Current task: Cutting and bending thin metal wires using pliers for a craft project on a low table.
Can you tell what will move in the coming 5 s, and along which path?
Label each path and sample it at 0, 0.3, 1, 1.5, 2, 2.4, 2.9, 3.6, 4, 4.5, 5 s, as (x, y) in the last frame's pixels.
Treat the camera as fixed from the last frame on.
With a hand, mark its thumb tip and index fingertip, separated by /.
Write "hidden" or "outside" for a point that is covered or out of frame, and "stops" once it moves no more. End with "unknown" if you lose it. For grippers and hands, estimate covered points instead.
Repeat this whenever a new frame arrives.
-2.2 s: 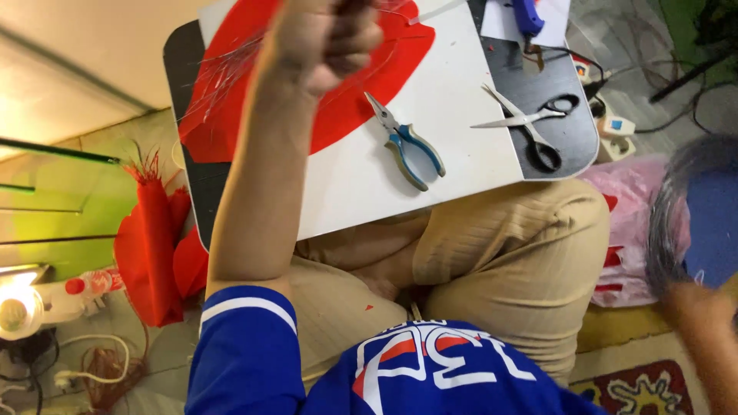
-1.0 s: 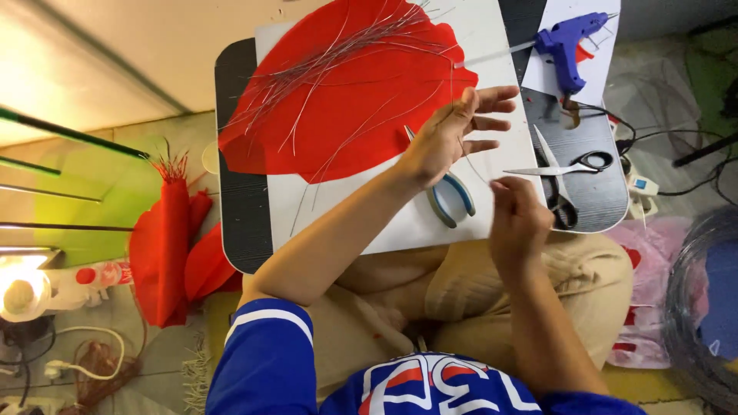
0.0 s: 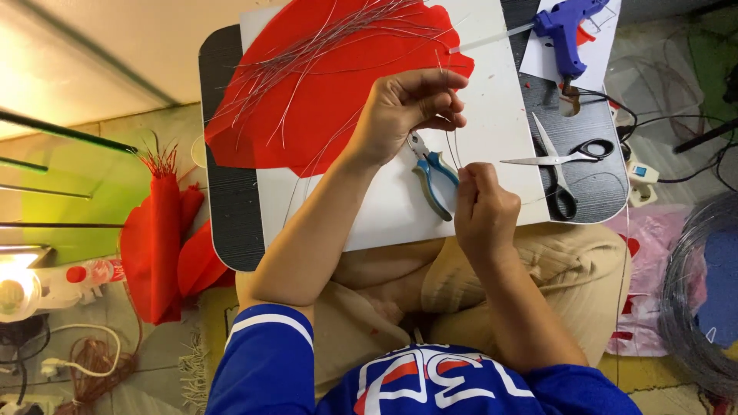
thin silver wire piece: (452, 144) (450, 146) (450, 152) (452, 153) (454, 153) (462, 145) (458, 155) (453, 137) (451, 122) (434, 254) (427, 215)
left hand: (449, 99)/(461, 84) (449, 111)/(450, 96) (451, 98)/(462, 88) (450, 99)/(463, 93) (454, 102)/(466, 98) (445, 94)/(455, 90) (445, 98)/(455, 95) (393, 60)/(391, 48) (347, 41)/(344, 26) (279, 202)/(310, 190) (467, 201)/(470, 212)
right hand: (468, 173)/(466, 174) (457, 182)/(452, 187) (465, 188)/(460, 190) (467, 185)/(462, 188) (469, 182)/(464, 189) (475, 180)/(470, 183) (470, 178)/(467, 179) (497, 171)/(489, 169) (541, 169)/(534, 171) (581, 216)/(566, 221) (528, 177)/(508, 180)

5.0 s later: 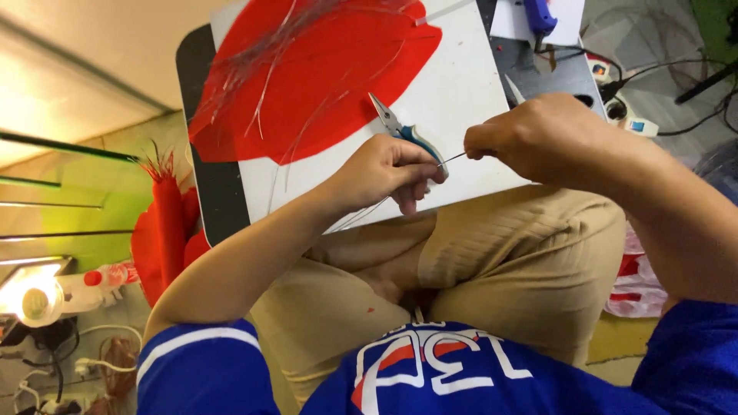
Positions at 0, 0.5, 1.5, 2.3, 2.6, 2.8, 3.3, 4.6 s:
thin silver wire piece: (398, 194) (354, 232) (395, 78) (406, 153) (431, 160) (426, 159) (425, 132) (422, 144)
left hand: (435, 175)/(441, 186) (457, 155)/(461, 167) (341, 60)/(381, 20) (401, 69)/(412, 112) (438, 91)/(437, 124) (446, 111)/(446, 141) (402, 86)/(400, 57) (395, 76)/(400, 72)
right hand: (498, 144)/(479, 149) (507, 134)/(495, 138) (558, 156)/(545, 169) (465, 105)/(456, 104) (432, 45)/(423, 43) (423, 56)/(418, 59) (409, 92)/(412, 95) (405, 99)/(402, 103)

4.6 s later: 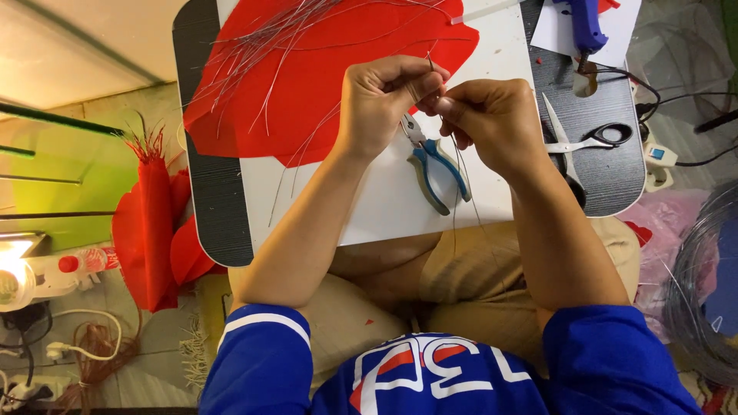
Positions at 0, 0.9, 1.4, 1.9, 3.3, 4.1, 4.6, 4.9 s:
blue-handled needle-nose pliers: (427, 156) (427, 156) (427, 156) (427, 156) (427, 156) (455, 172) (508, 207) (525, 215)
thin silver wire piece: (455, 156) (462, 145) (413, 108) (396, 110) (396, 233) (375, 196) stops
left hand: (438, 80)/(443, 75) (428, 77)/(429, 72) (371, 40)/(376, 36) (318, 16)/(319, 15) (490, 185)/(487, 191) (456, 139)/(456, 137) (462, 139)/(461, 142) (464, 137)/(465, 138)
right hand: (439, 104)/(435, 108) (438, 90)/(434, 111) (426, 106)/(420, 125) (433, 141)/(431, 164) (515, 177)/(511, 191) (437, 195)/(457, 179) (510, 248)/(519, 242) (555, 232)/(538, 234)

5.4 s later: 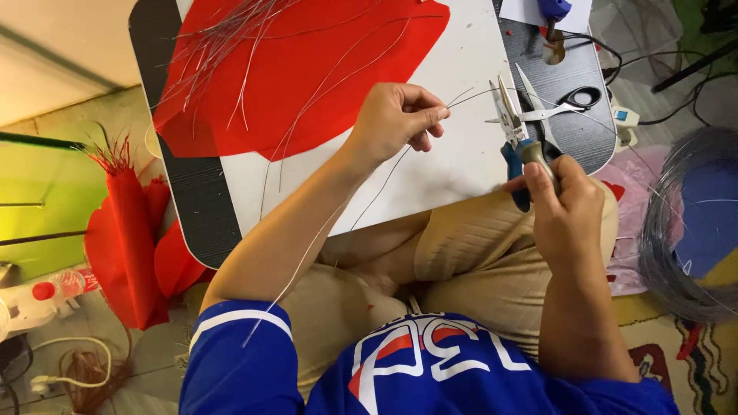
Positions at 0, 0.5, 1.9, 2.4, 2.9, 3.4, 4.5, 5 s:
blue-handled needle-nose pliers: (518, 141) (495, 134) (496, 141) (490, 140) (483, 139) (486, 136) (491, 126) (519, 134)
thin silver wire piece: (363, 190) (362, 205) (366, 203) (368, 192) (365, 193) (363, 193) (352, 198) (309, 212)
left hand: (445, 115)/(445, 119) (450, 132)/(456, 134) (453, 143)/(469, 138) (445, 139)/(461, 137) (446, 136)/(459, 131) (447, 135)/(460, 130) (446, 131)/(461, 125) (437, 129)/(452, 123)
right hand: (532, 165)/(531, 188) (510, 153)/(502, 174) (527, 159)/(513, 165) (510, 160)/(513, 172) (502, 151)/(499, 176) (507, 153)/(505, 171) (479, 147)/(488, 157) (496, 153)/(507, 159)

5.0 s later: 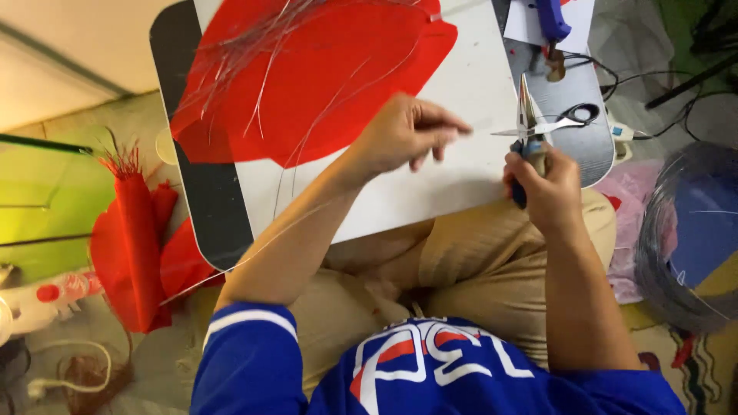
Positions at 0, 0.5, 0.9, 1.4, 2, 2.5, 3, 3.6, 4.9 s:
blue-handled needle-nose pliers: (528, 136) (486, 152) (480, 146) (469, 132) (461, 136) stops
thin silver wire piece: (323, 207) (367, 91) (361, 70) (361, 70) (361, 70) (376, 68) (477, 70) (456, 64) (437, 82)
left hand: (448, 129)/(463, 123) outside (514, 98)/(502, 105) (476, 55)/(487, 59) (425, 56)/(430, 42) (382, 85)/(380, 81) (469, 108)/(467, 91) (419, 43)/(422, 17) (416, 47)/(418, 30)
right hand: (504, 154)/(513, 160) (473, 172)/(473, 176) (467, 158)/(486, 137) (455, 154)/(470, 150) (450, 68)/(442, 50) (524, 40)/(512, 40) (484, 50)/(479, 51) (445, 87)/(452, 83) (429, 99)/(432, 100)

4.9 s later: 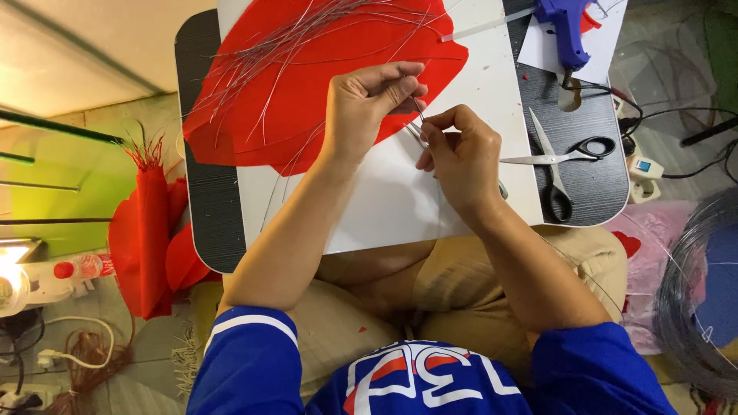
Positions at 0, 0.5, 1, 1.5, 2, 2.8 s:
thin silver wire piece: (423, 121) (427, 165) (432, 153) (427, 138) (418, 143) (463, 245)
left hand: (414, 84)/(418, 68) (426, 90)/(428, 77) (415, 81)/(418, 73) (394, 66)/(400, 59) (352, 46)/(357, 41) (285, 251)/(330, 227)
right hand: (426, 132)/(429, 133) (432, 125)/(433, 131) (431, 125)/(418, 129) (433, 135)/(423, 144) (458, 188)/(449, 196) (600, 195)/(584, 194)

